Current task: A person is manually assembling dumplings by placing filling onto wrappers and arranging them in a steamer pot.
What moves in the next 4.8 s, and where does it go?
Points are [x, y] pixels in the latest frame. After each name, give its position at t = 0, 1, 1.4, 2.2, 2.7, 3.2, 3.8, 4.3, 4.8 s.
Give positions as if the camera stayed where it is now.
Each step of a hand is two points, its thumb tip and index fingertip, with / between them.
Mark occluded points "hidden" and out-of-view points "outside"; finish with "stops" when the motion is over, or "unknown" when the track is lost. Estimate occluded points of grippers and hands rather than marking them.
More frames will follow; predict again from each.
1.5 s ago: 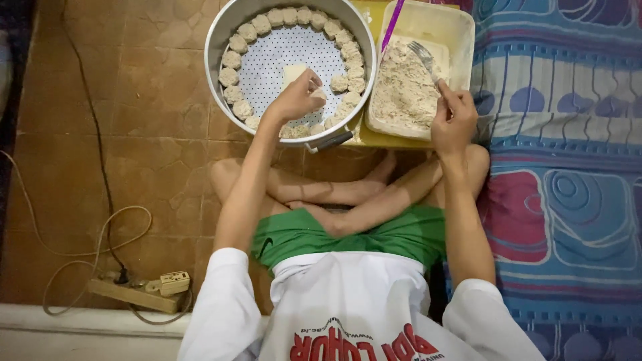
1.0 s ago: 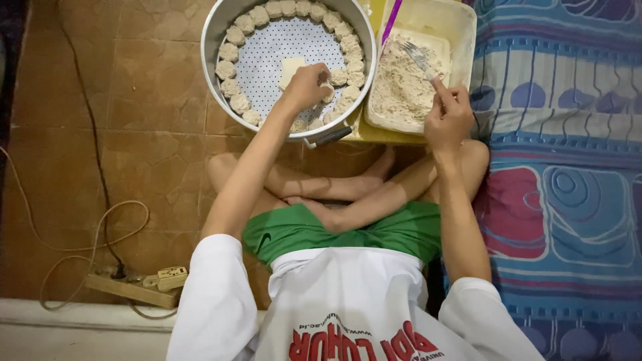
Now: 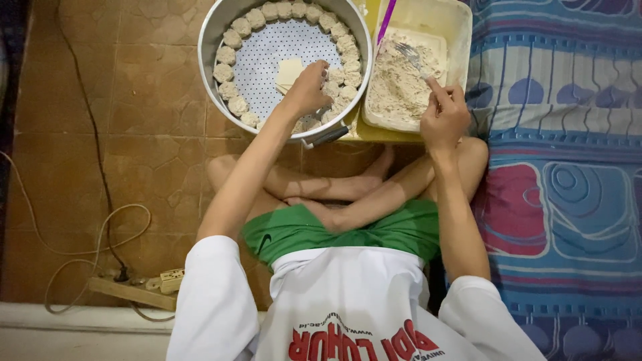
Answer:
square dumpling wrapper: [290, 71] [290, 71] [290, 71] [290, 71] [292, 71] [295, 72] [287, 57] [294, 74] [304, 85]
left hand: [328, 101]/[327, 68] [314, 91]/[330, 70] [312, 91]/[330, 69] [311, 90]/[327, 68] [281, 76]/[289, 57] [286, 84]/[289, 71] [280, 52]/[284, 55] [287, 63]/[295, 55] [301, 79]/[306, 65]
right hand: [435, 96]/[429, 78] [433, 98]/[428, 81] [433, 97]/[428, 81] [433, 97]/[428, 81] [432, 97]/[425, 81] [431, 97]/[425, 80] [433, 95]/[427, 79] [432, 96]/[425, 74] [431, 70]/[432, 64]

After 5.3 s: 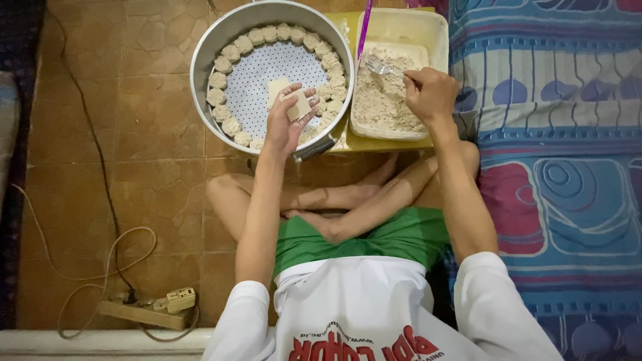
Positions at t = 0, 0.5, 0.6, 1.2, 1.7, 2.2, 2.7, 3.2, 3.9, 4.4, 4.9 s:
metal fork: [392, 71] [396, 74] [396, 74] [398, 77] [405, 69] [331, 107] [327, 112] [328, 110] [419, 101] [402, 116] [408, 121]
right hand: [408, 80]/[406, 73] [412, 79]/[408, 74] [412, 79]/[408, 74] [412, 81]/[408, 74] [427, 80]/[422, 73] [360, 127]/[344, 114] [363, 136]/[340, 120] [362, 135]/[338, 119] [440, 112]/[443, 105] [409, 104]/[411, 106] [413, 110]/[417, 113]

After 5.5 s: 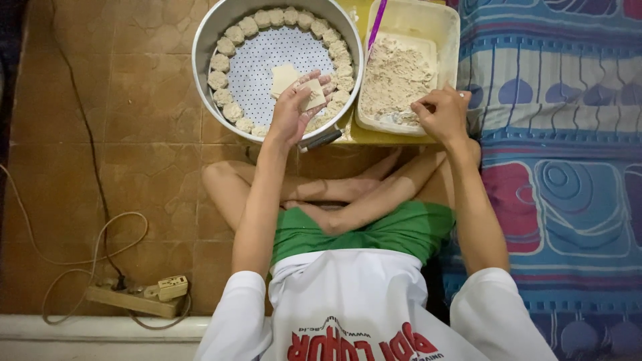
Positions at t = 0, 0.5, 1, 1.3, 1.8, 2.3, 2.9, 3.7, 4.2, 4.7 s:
metal fork: [409, 115] [405, 103] [407, 106] [424, 107] [409, 112] [420, 107] [405, 111] stops
right hand: [414, 106]/[417, 108] [420, 95]/[421, 102] [418, 96]/[423, 100] [437, 91]/[439, 93] [416, 100]/[421, 101] [429, 100]/[433, 105] [415, 103]/[419, 105] [418, 106]/[417, 115] [418, 106]/[418, 122] [416, 106]/[420, 112]

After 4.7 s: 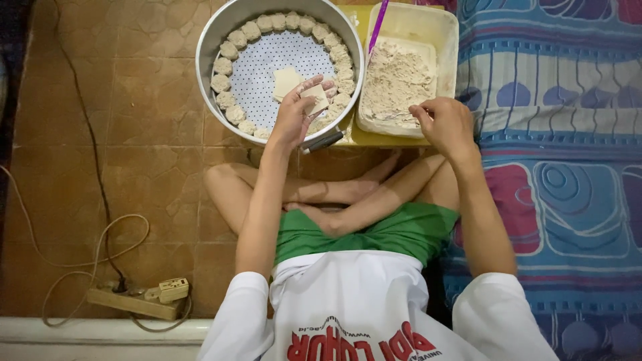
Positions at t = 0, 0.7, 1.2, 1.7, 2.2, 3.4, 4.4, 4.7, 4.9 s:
right hand: [416, 110]/[419, 116] [417, 112]/[419, 124] [414, 109]/[414, 125] [413, 108]/[416, 129] [418, 114]/[425, 125] [416, 109]/[425, 117] [420, 111]/[420, 129] [422, 104]/[424, 121] [423, 104]/[430, 107]

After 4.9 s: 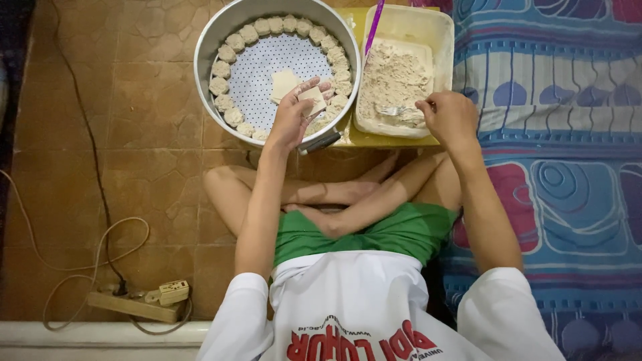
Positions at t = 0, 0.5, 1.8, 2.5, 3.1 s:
metal fork: [406, 111] [414, 96] [392, 104] [392, 90] [393, 102]
right hand: [421, 104]/[428, 107] [430, 97]/[429, 96] [406, 105]/[408, 105] [407, 92]/[408, 93] [404, 102]/[405, 102]

